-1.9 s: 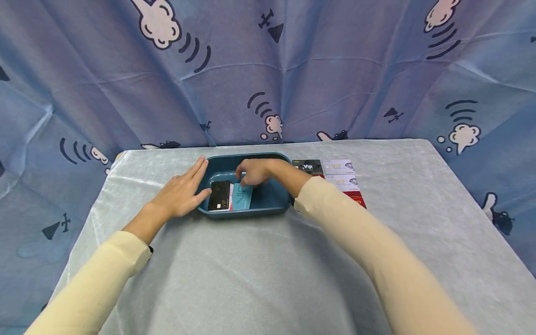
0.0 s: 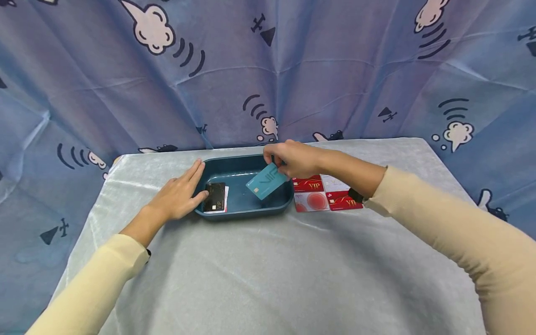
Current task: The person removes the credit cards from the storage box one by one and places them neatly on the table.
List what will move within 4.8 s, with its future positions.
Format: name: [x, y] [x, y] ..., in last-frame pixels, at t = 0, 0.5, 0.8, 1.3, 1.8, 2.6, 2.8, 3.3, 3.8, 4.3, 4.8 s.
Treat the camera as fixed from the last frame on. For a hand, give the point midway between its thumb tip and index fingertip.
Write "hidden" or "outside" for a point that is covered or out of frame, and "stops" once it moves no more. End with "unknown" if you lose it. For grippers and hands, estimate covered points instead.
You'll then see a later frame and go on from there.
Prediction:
light blue VIP card: [267, 181] [283, 169] [296, 169] [310, 182] [324, 199] [320, 218] [319, 219] [318, 222] stops
right hand: [284, 170] [302, 157] [314, 158] [329, 174] [342, 191] [337, 211] [337, 214] [335, 217] [336, 212] [317, 173] [285, 148]

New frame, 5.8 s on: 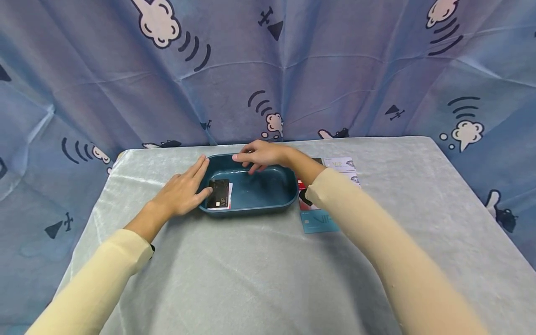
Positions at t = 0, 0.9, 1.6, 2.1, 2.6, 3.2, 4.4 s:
plain black chip card: [219, 194] [219, 194] [220, 196] [222, 197] [223, 196] [225, 195] [246, 196]
right hand: [244, 159] [228, 170] [223, 175] [224, 177] [231, 185] [236, 184] [257, 190]

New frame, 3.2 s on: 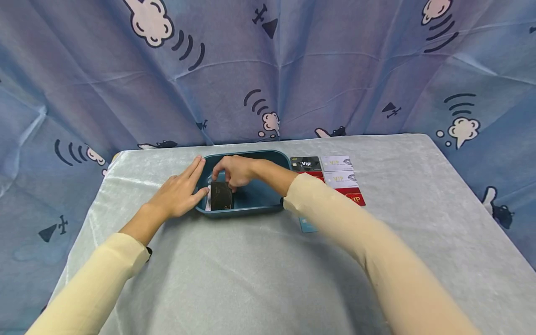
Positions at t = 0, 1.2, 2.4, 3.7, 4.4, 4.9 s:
plain black chip card: [221, 195] [243, 196] [287, 176] [349, 201] [357, 217] [357, 218]
right hand: [232, 184] [253, 190] [301, 167] [368, 190] [373, 210] [373, 212]

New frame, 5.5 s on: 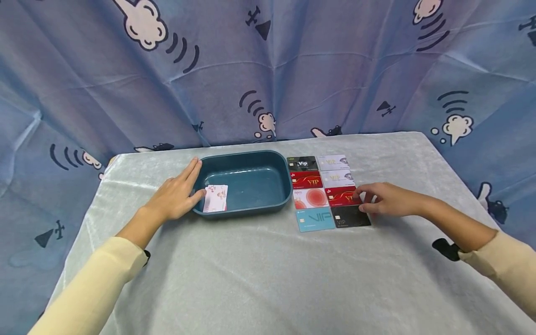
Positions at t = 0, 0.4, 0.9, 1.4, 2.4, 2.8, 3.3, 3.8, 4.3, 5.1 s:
right hand: [363, 204] [338, 183] [294, 145] [261, 142] [233, 172] [226, 180] [222, 184] [223, 187] [226, 186] [232, 184]

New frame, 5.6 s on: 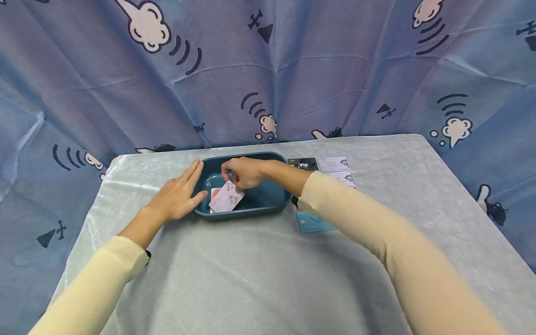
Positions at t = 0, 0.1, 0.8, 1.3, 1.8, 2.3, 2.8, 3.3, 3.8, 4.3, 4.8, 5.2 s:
pale pink illustrated card: [226, 197] [227, 197] [245, 195] [261, 190] [285, 205] [305, 222] [320, 236] [325, 243] [325, 244] [320, 244] stops
right hand: [241, 187] [242, 187] [262, 185] [281, 179] [304, 194] [320, 212] [336, 227] [340, 237] [341, 236] [333, 204] [289, 152] [262, 146]

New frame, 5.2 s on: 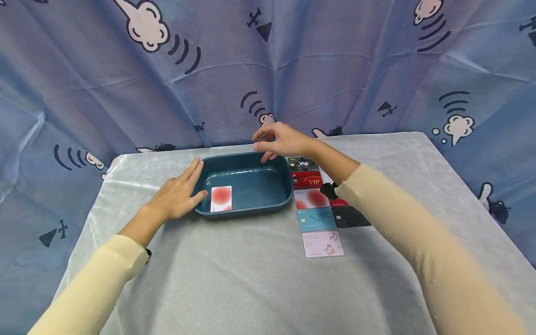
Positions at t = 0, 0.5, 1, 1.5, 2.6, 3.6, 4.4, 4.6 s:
white card with red circle: [221, 198] [221, 198] [221, 198] [221, 198] [222, 198] [230, 195] [246, 193] [255, 191]
right hand: [261, 145] [248, 152] [236, 170] [227, 174] [227, 182] [241, 187] [261, 183] [270, 181]

